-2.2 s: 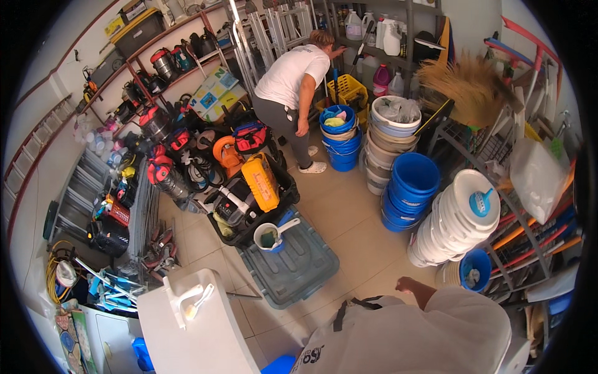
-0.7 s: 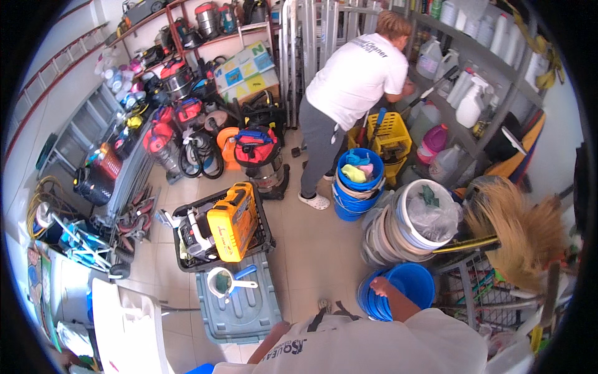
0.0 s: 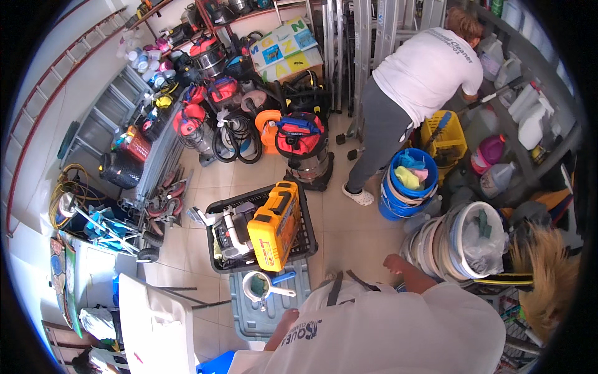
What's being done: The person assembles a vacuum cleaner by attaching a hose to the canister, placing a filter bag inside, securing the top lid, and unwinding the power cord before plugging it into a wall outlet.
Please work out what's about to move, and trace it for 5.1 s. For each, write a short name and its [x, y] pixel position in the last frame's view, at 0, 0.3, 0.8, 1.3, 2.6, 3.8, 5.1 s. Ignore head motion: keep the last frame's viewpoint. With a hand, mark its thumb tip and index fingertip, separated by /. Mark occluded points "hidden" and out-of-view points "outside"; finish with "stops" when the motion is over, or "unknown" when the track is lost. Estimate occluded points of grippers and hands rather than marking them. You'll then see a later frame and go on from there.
red and black canister vacuum cleaner: [303, 142] [303, 142] [303, 142] [297, 139] [303, 151] [307, 165] [310, 169]
left hand: [294, 311]/[295, 309] [279, 287]/[278, 285] [298, 306]/[296, 307] [304, 296]/[298, 295] [328, 297]/[326, 299] [319, 312]/[317, 311] [324, 295]/[323, 296]
right hand: [385, 271]/[385, 270] [379, 243]/[376, 241] [327, 163]/[330, 162] [308, 140]/[313, 132] [301, 162]/[310, 156] [309, 172]/[315, 163] [315, 176]/[317, 170]

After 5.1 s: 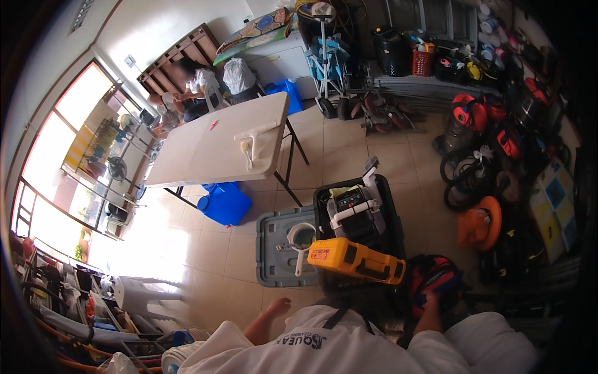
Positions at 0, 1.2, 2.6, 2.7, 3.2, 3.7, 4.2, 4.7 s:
red and black canister vacuum cleaner: [433, 283] [430, 292] hidden hidden hidden hidden hidden [414, 305]
left hand: [289, 305]/[291, 303] [297, 286]/[298, 285] [311, 300]/[311, 299] [311, 306]/[311, 304] [312, 319]/[313, 317] [295, 352]/[297, 351] [307, 368]/[307, 366] outside
right hand: [425, 290]/[433, 289] [421, 303]/[435, 304] unknown

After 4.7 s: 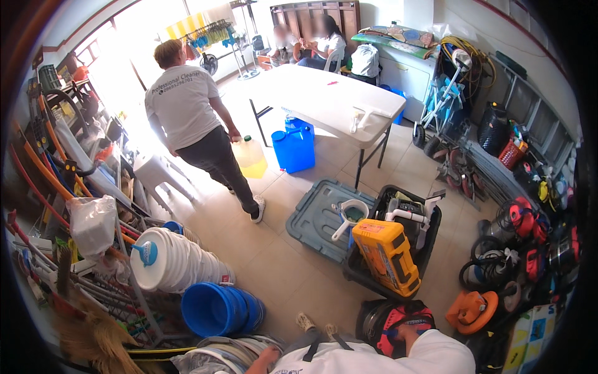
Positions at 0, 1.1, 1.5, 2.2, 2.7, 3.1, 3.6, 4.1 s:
red and black canister vacuum cleaner: [397, 326] [370, 324] [374, 327] [362, 325] [333, 319] [317, 312] [326, 311] [324, 312]
left hand: [277, 353]/[277, 351] [253, 337]/[253, 334] [250, 351]/[246, 342] [261, 353]/[260, 346] [258, 344]/[256, 337] [261, 342]/[259, 337] [291, 343]/[291, 339] [352, 370]/[355, 359]
right hand: [394, 338]/[399, 332] [367, 341]/[370, 336] [369, 341]/[374, 332] [364, 338]/[367, 327] [334, 314]/[339, 310] [318, 308]/[325, 300] [344, 326]/[347, 310] [335, 324]/[339, 306]

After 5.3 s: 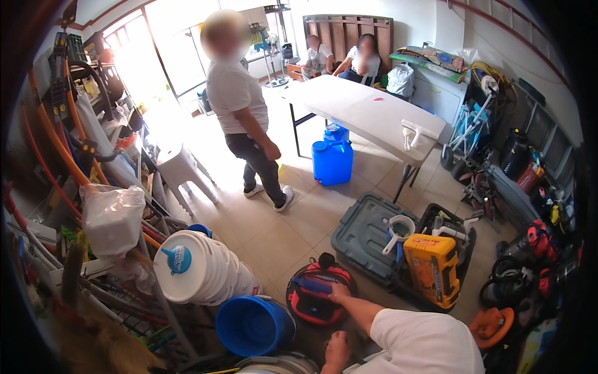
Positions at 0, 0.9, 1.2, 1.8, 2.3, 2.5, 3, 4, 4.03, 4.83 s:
red and black canister vacuum cleaner: [320, 293] [297, 244] [284, 231] [260, 206] [247, 176] [246, 166] [243, 153] [212, 132] [212, 132] [205, 113]
left hand: [351, 340]/[346, 335] [323, 273]/[322, 270] [310, 252]/[309, 250] [278, 219]/[278, 216] [243, 191]/[243, 188] [239, 179]/[239, 176] [235, 164]/[235, 162] [204, 137]/[204, 137] [203, 137]/[204, 136] [202, 115]/[201, 112]
right hand: [329, 296]/[332, 287] [305, 247]/[306, 244] [295, 231]/[296, 229] [272, 210]/[274, 205] [255, 183]/[260, 179] [255, 176]/[259, 173] [250, 164]/[254, 160] [217, 139]/[220, 134] [216, 138]/[219, 134] [211, 117]/[212, 114]

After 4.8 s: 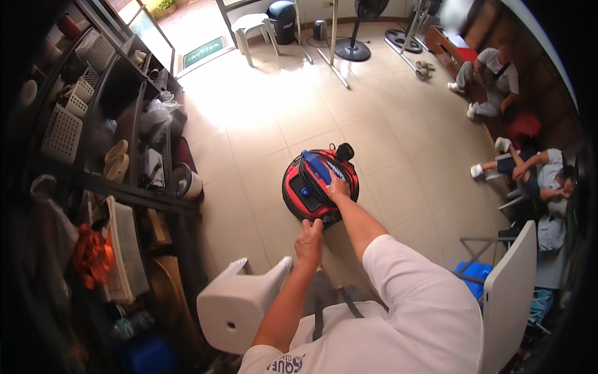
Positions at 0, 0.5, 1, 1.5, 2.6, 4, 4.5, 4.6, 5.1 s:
red and black canister vacuum cleaner: [320, 186] [311, 103] [305, 62] [303, 38] [302, 27] [303, 39] stops
left hand: [318, 233]/[318, 227] [303, 127]/[304, 124] [296, 74]/[295, 67] [295, 46]/[295, 40] [293, 25]/[298, 23] [292, 33]/[295, 32] [297, 27]/[299, 31] stops
right hand: [328, 185]/[332, 169] [320, 115]/[324, 103] [312, 73]/[317, 65] [310, 48]/[314, 42] [319, 42]/[322, 49] [321, 41]/[320, 52] stops

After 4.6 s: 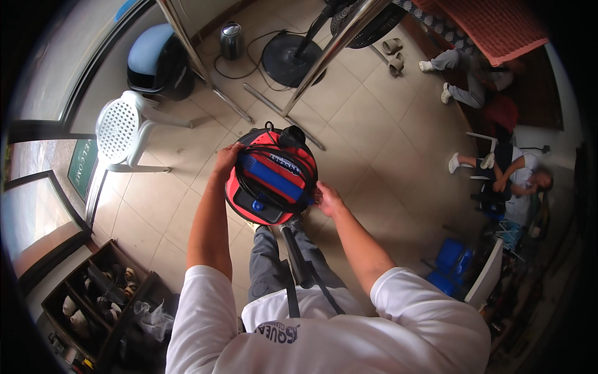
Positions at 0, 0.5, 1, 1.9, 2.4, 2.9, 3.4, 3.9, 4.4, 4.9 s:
black power cord: [263, 192] [263, 192] [263, 192] [263, 192] [263, 192] [263, 192] [263, 192] [263, 192] [267, 166] [250, 142]
left hand: [238, 145]/[244, 146] [242, 147]/[248, 147] [246, 154]/[243, 147] [236, 165]/[231, 148] [230, 163]/[226, 146] [239, 175]/[238, 165] [229, 168]/[231, 163] [259, 152]/[261, 143] [273, 157]/[268, 151] [230, 139]/[227, 143]
right hand: [318, 180]/[314, 182] [319, 179]/[312, 184] [321, 188]/[313, 194] [334, 210]/[323, 213] [305, 194]/[311, 185] [291, 192]/[292, 179] [292, 194]/[299, 177] [290, 194]/[296, 179] [285, 191]/[291, 176] [285, 193]/[292, 178]

